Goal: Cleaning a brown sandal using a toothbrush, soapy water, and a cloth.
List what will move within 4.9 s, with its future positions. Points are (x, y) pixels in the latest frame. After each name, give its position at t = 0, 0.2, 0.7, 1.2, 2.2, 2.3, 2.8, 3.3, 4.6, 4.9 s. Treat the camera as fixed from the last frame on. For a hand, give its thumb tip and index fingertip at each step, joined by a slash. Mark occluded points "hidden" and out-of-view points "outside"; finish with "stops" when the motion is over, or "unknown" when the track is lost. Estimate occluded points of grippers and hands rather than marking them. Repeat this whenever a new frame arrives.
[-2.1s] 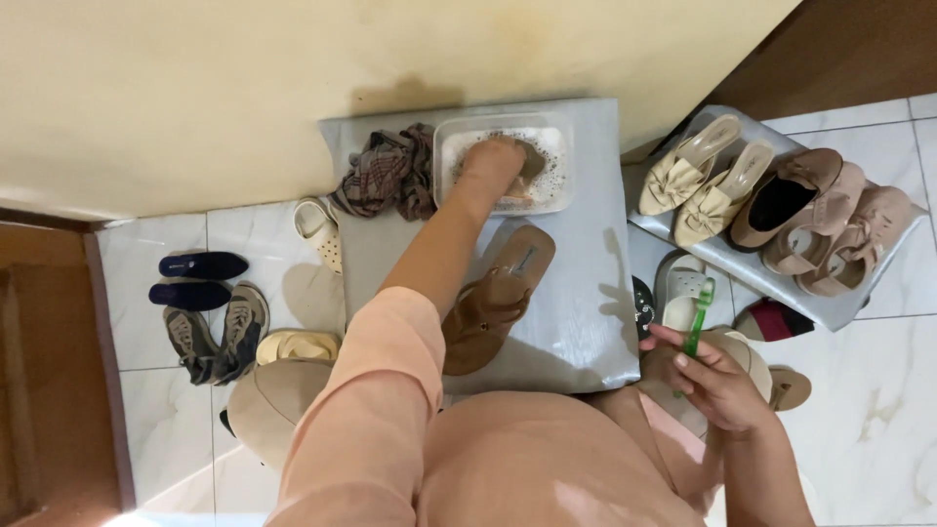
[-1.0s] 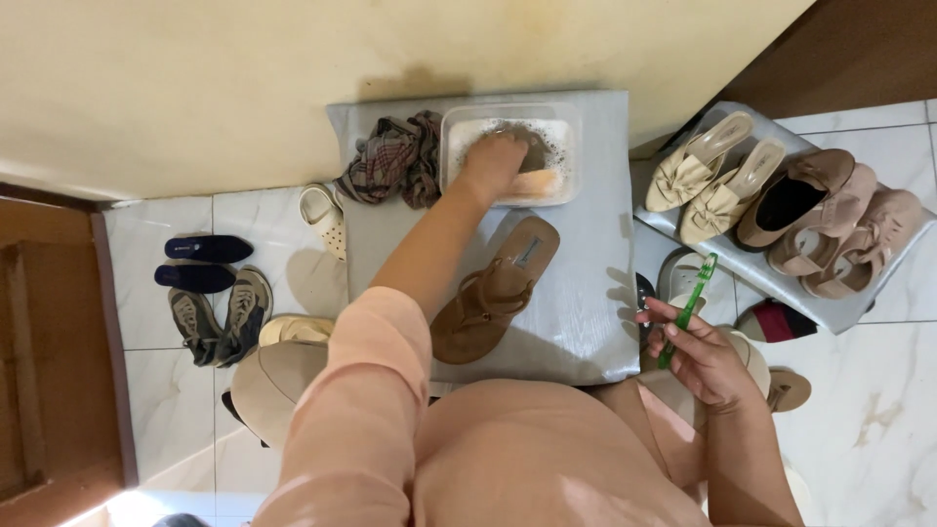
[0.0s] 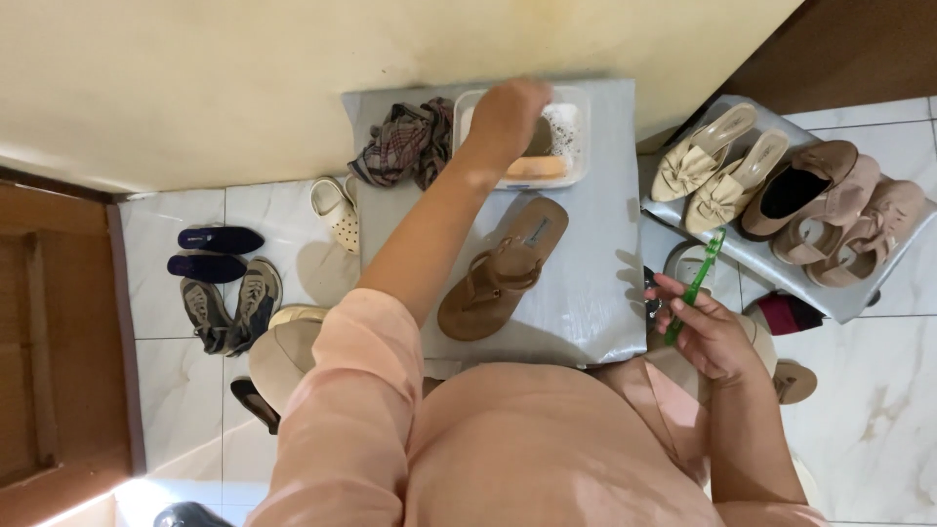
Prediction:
green toothbrush: (694, 287) (694, 286) (695, 282) (676, 277) (552, 281) (566, 262) (541, 284) (591, 238) (601, 250) (567, 286)
left hand: (537, 104)/(541, 104) (522, 136)/(524, 145) (546, 208)/(556, 202) (521, 232)/(535, 228) (484, 294)/(479, 251) (482, 298)/(477, 252) (490, 305)/(485, 251) stops
right hand: (677, 307)/(660, 280) (677, 302)/(663, 275) (677, 299)/(665, 272) (658, 305)/(650, 284) (586, 315)/(563, 286) (595, 304)/(577, 270) (574, 319)/(548, 293) (614, 279)/(598, 243) (628, 295)/(610, 262) (604, 318)/(576, 293)

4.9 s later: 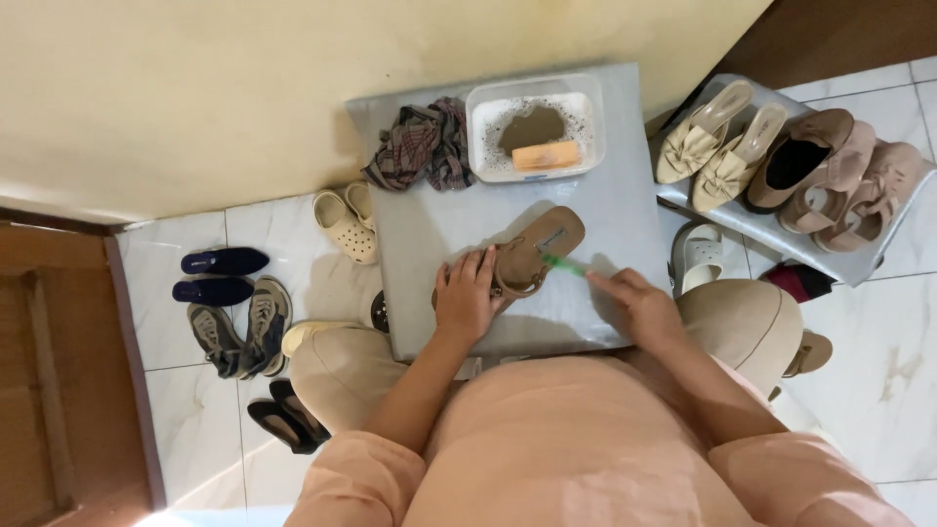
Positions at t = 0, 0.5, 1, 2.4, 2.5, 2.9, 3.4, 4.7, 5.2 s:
green toothbrush: (578, 271) (614, 240) (611, 229) (575, 248) (616, 222) (630, 153) (584, 118) (579, 146) (600, 116)
orange sponge: (546, 155) (546, 155) (546, 155) (546, 155) (546, 155) (524, 131) (528, 117) (540, 122) (536, 117)
right hand: (618, 299)/(588, 277) (638, 280)/(621, 247) (634, 268)/(618, 239) (614, 279)/(588, 259) (646, 256)/(624, 230) (669, 162)/(637, 158) (619, 122)/(606, 128) (609, 136)/(592, 148) (632, 159)/(614, 121)

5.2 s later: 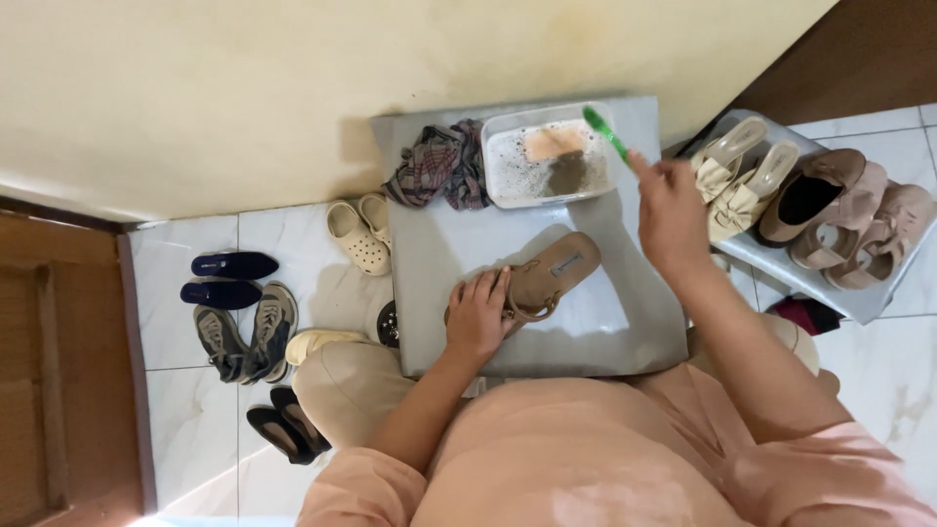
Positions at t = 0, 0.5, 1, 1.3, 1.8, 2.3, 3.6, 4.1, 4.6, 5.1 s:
green toothbrush: (616, 143) (617, 185) (566, 286) (598, 272) (600, 274) (595, 300) (599, 258) (595, 275) (608, 274) (630, 268)
right hand: (645, 186)/(630, 149) (641, 228)/(630, 192) (610, 321)/(582, 303) (637, 325)/(619, 310) (641, 315)/(620, 296) (637, 334)/(607, 309) (630, 291)/(610, 270) (636, 310)/(609, 286) (660, 317)/(626, 290) (658, 312)/(638, 282)

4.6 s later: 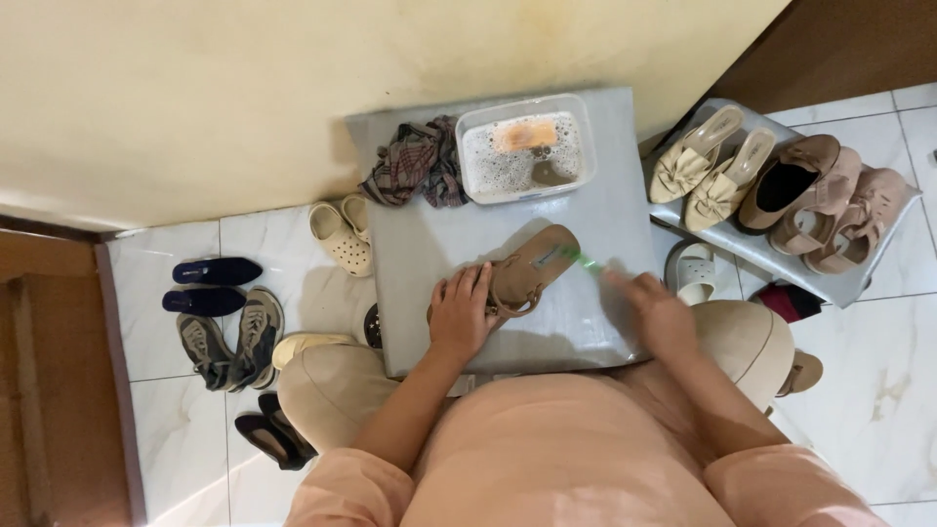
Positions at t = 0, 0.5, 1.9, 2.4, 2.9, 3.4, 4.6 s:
green toothbrush: (589, 263) (609, 257) (597, 227) (568, 269) (639, 252) (632, 248) (529, 262)
brown wedge thong sandal: (511, 280) (511, 278) (514, 280) (512, 278) (510, 281) (496, 243) (485, 242)
left hand: (495, 314)/(486, 263) (495, 314)/(487, 261) (495, 316)/(487, 264) (495, 316)/(487, 263) (495, 310)/(479, 240) (490, 231)/(505, 228) (518, 289)/(527, 298)
right hand: (642, 304)/(607, 279) (640, 299)/(619, 270) (626, 267)/(607, 237) (612, 302)/(581, 280) (650, 283)/(650, 249) (643, 279)/(638, 254) (718, 256)/(720, 238)

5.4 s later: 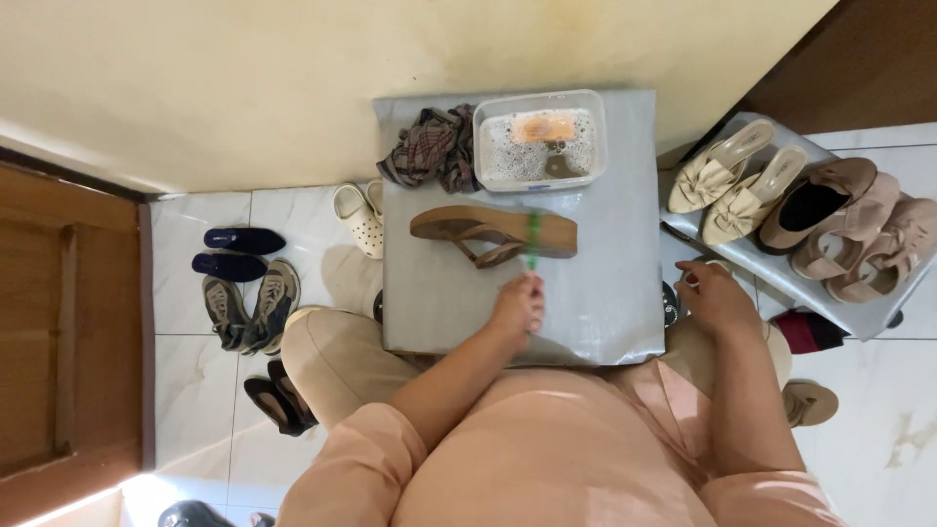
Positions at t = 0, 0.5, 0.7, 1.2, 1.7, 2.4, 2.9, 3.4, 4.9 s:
green toothbrush: (531, 255) (511, 249) (542, 257) (518, 251) (559, 266) (548, 264) (556, 271) (513, 253) (536, 258)
left hand: (529, 271)/(539, 289) (512, 268)/(524, 283) (542, 280)/(543, 296) (516, 272)/(527, 287) (549, 287)/(557, 307) (549, 290)/(546, 304) (546, 294)/(553, 312) (513, 278)/(524, 293) (535, 285)/(533, 297)

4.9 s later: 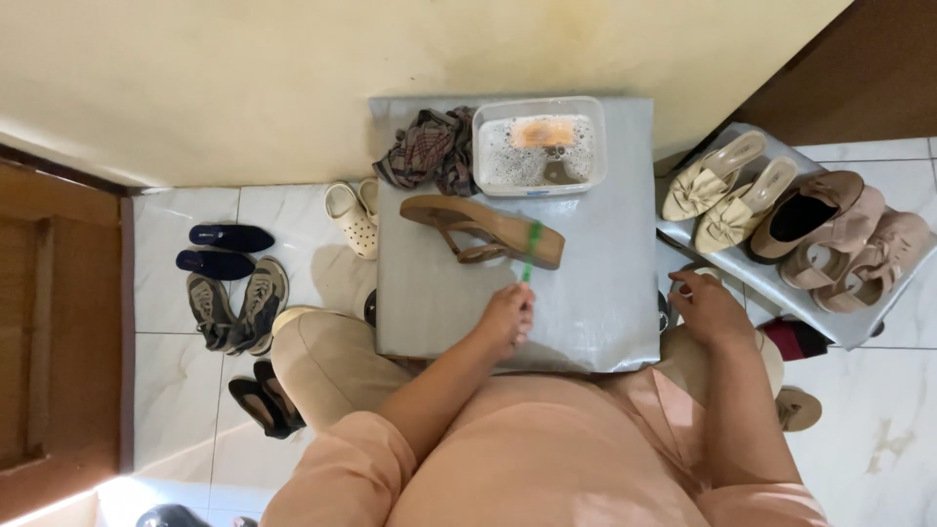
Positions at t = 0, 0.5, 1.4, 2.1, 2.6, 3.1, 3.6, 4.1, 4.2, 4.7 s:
green toothbrush: (530, 262) (535, 261) (508, 254) (535, 267) (500, 258) (491, 253) (505, 258) (530, 266) (516, 260) (487, 248)
left hand: (529, 288)/(528, 301) (524, 285)/(532, 301) (505, 279)/(509, 294) (525, 294)/(530, 310) (502, 288)/(498, 298) (485, 280)/(491, 294) (501, 291)/(498, 301) (518, 289)/(523, 307) (510, 288)/(509, 301) (480, 274)/(487, 291)

